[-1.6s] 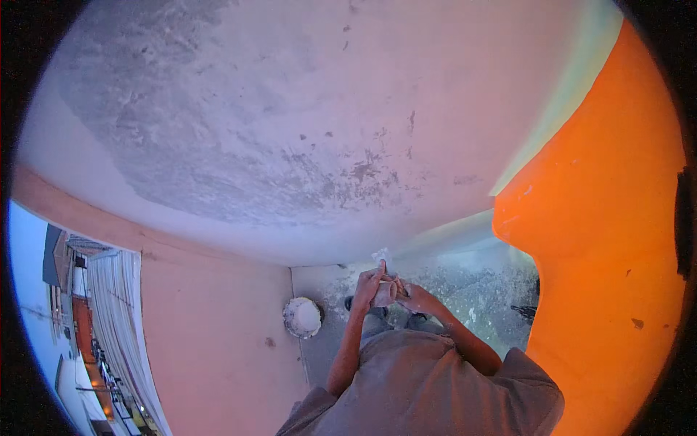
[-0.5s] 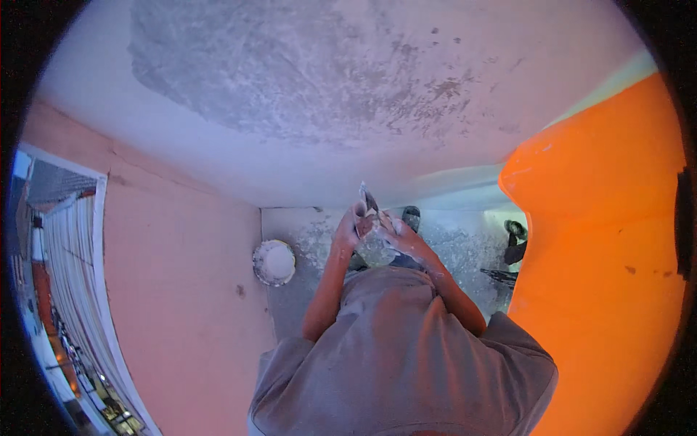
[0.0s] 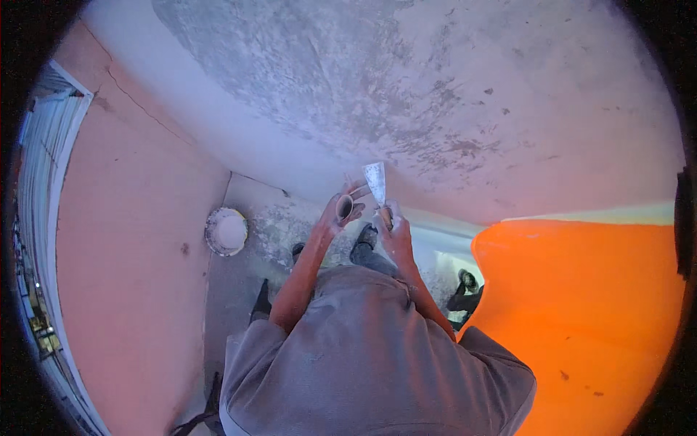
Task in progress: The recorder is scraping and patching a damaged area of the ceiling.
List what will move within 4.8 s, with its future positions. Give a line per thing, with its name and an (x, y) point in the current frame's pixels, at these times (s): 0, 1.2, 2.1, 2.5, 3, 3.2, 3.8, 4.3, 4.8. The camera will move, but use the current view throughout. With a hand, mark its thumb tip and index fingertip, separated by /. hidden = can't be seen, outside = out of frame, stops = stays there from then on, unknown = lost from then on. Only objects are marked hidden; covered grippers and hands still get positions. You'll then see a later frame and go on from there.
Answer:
putty knife with wooden handle: (379, 193) (380, 195) (371, 184) (310, 196) (289, 231) (279, 240) (290, 229) (306, 213) (313, 207)
rolled sheet of sandpaper: (344, 207) (370, 203) (361, 199) (302, 194) (280, 231) (270, 239) (279, 228) (295, 210) (303, 203)
left hand: (349, 179)/(365, 183) (372, 182)/(378, 186) (362, 172)/(366, 179) (296, 180)/(307, 177) (276, 215)/(288, 218) (267, 224)/(278, 227) (276, 211)/(287, 213) (291, 194)/(304, 197) (298, 185)/(315, 190)
right hand: (376, 215)/(382, 207) (381, 216)/(387, 209) (363, 207)/(369, 202) (352, 233)/(355, 232) (372, 187)/(384, 187) (380, 169)/(394, 168) (390, 164)/(399, 165) (393, 188)/(401, 187) (393, 189)/(401, 188)

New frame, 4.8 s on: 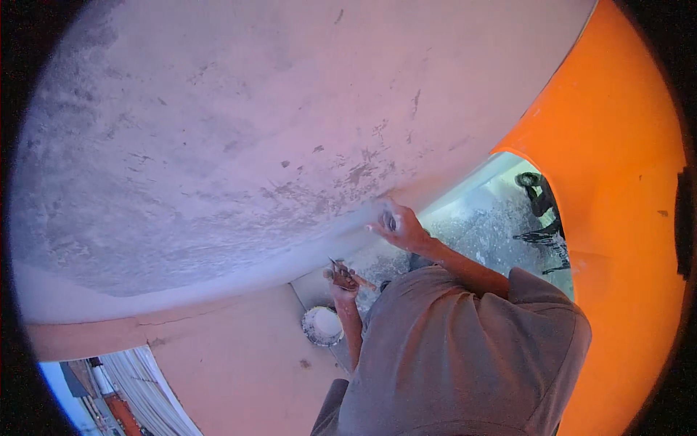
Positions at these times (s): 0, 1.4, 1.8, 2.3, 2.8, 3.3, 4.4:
putty knife with wooden handle: (348, 274) (350, 277) (347, 273) (349, 280) (357, 290) (348, 316) (353, 293)
rolled sheet of sandpaper: (340, 278) (334, 280) (335, 279) (338, 286) (354, 296) (345, 329) (366, 312)
left hand: (324, 270)/(338, 262) (326, 266)/(335, 265) (324, 265)/(331, 263) (322, 280)/(332, 269) (339, 287)/(347, 277) (331, 320)/(336, 304) (344, 294)/(358, 280)
right hand: (373, 225)/(378, 216) (373, 219)/(377, 181) (388, 220)/(378, 192) (395, 224)/(384, 195) (381, 310)/(382, 298) (369, 335)/(371, 323) (379, 298)/(386, 299)

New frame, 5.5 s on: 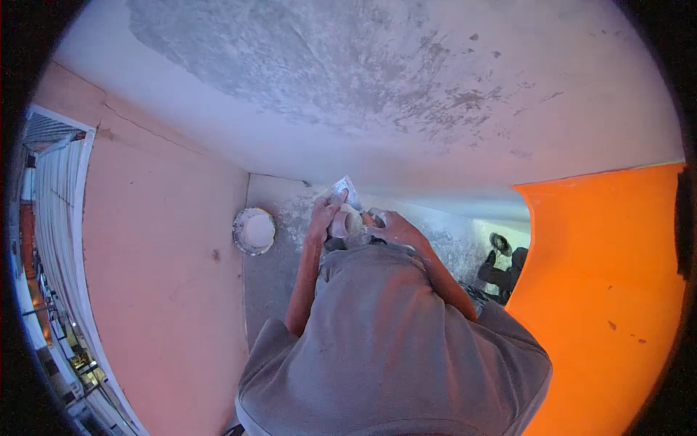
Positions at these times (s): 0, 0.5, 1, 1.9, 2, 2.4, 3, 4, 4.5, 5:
putty knife with wooden handle: (354, 202) (339, 206) (367, 176) (369, 151) (360, 152) (337, 159) (329, 196) (361, 197) (374, 179) (387, 161)
rolled sheet of sandpaper: (345, 225) (328, 223) (349, 215) (365, 171) (353, 173) (323, 176) (313, 209) (344, 203) (362, 195) (378, 189)
left hand: (346, 193)/(347, 199) (325, 195)/(330, 203) (354, 184)/(362, 183) (371, 162)/(368, 153) (354, 162)/(351, 156) (321, 160)/(334, 153) (313, 187)/(324, 181) (345, 176)/(354, 180) (364, 175)/(372, 183) (384, 179)/(384, 188)
right hand: (367, 231)/(369, 219) (353, 222)/(346, 236) (376, 192)/(388, 187) (383, 173)/(384, 176) (377, 166)/(379, 171) (354, 173)/(351, 176) (348, 216)/(351, 207) (363, 203)/(365, 185) (384, 180)/(386, 174) (407, 172)/(403, 161)

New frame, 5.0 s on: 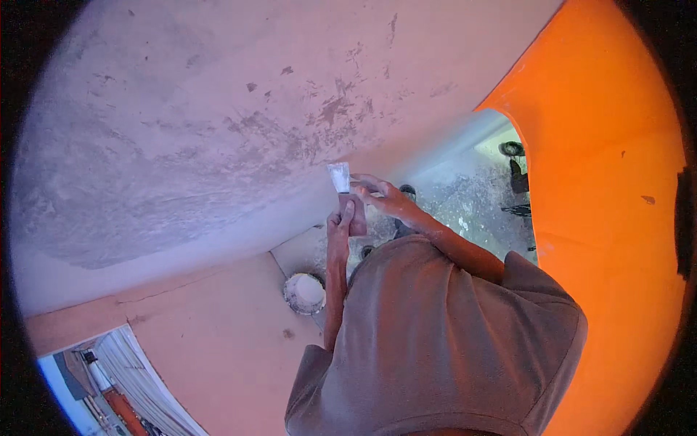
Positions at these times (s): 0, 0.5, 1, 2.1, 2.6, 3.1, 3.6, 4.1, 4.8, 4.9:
putty knife with wooden handle: (342, 187) (341, 194) (336, 203) (325, 235) (336, 231) (331, 235) (321, 223) (320, 200) (311, 168) (309, 165)
rolled sheet of sandpaper: (353, 215) (360, 211) (355, 220) (348, 256) (359, 250) (360, 249) (348, 246) (346, 222) (345, 184) (343, 180)
left hand: (350, 204)/(358, 210) (350, 210)/(357, 203) (349, 222)/(340, 209) (341, 255)/(335, 239) outside outside (259, 285)/(279, 278) (330, 216)/(334, 203) (333, 181)/(331, 163) (328, 175)/(330, 159)
right hand: (359, 188)/(353, 178) (354, 226)/(349, 206) (347, 232)/(342, 215) (343, 259)/(339, 256) (352, 252)/(350, 247) (356, 259)/(353, 249) (340, 249)/(335, 235) (342, 229)/(345, 212) (343, 191)/(337, 169) (344, 189)/(336, 168)

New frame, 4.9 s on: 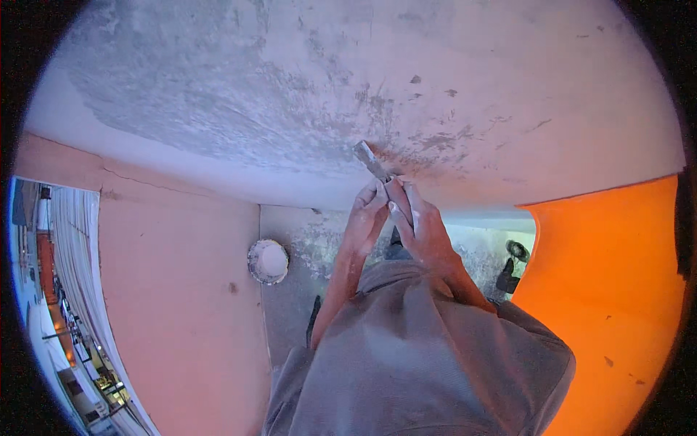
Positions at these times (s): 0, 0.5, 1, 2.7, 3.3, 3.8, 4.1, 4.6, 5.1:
putty knife with wooden handle: (376, 167) (366, 164) (388, 172) (370, 160) (362, 269) (341, 264) (359, 294) (371, 301) (360, 235)
rolled sheet of sandpaper: (397, 201) (388, 200) (405, 206) (384, 201) (380, 289) (386, 264) (395, 257) (374, 262) (337, 204)
left hand: (385, 187)/(394, 174) (372, 180)/(388, 179) (393, 185)/(410, 190) (369, 175)/(389, 182) (354, 255)/(359, 254) (317, 251)/(322, 252) (351, 278)/(355, 278) (370, 278)/(374, 279) (333, 220)/(338, 224)
right hand: (394, 208)/(398, 186) (384, 204)/(390, 178) (399, 211)/(408, 185) (380, 206)/(394, 176) (376, 295)/(387, 280) (382, 294)/(391, 258) (387, 270)/(400, 247) (383, 281)/(381, 260) (354, 247)/(361, 235)

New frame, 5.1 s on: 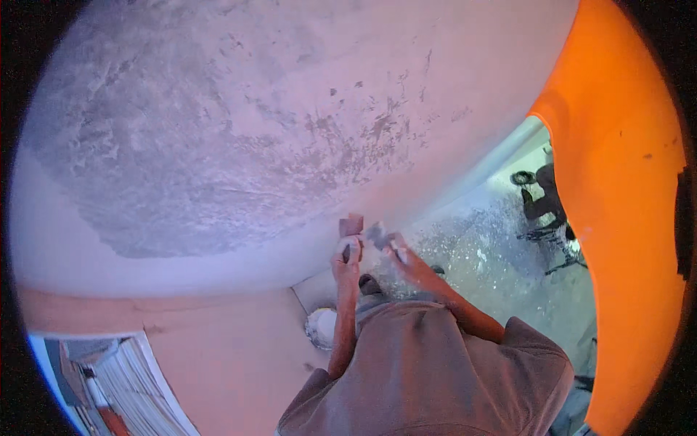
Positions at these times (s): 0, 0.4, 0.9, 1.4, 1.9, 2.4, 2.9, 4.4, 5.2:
putty knife with wooden handle: (383, 241) (403, 176) (386, 170) (387, 165) (386, 165) (383, 169) (384, 168) (353, 230) (377, 245)
rolled sheet of sandpaper: (351, 228) (213, 236) (171, 231) (173, 239) (175, 240) (175, 243) (171, 239) (247, 269) (395, 272)
left hand: (355, 241)/(361, 244) (215, 252)/(231, 248) (198, 231)/(188, 212) (203, 242)/(195, 224) (201, 238)/(193, 224) (203, 243)/(194, 231) (203, 237)/(195, 225) (267, 260)/(217, 266) (382, 248)/(384, 237)
right hand: (385, 252)/(385, 241) (407, 183)/(406, 199) (386, 170)/(387, 186) (389, 162)/(390, 179) (384, 163)/(381, 172) (383, 169)/(381, 178) (379, 166)/(378, 180) (368, 243)/(366, 231) (396, 240)/(388, 236)

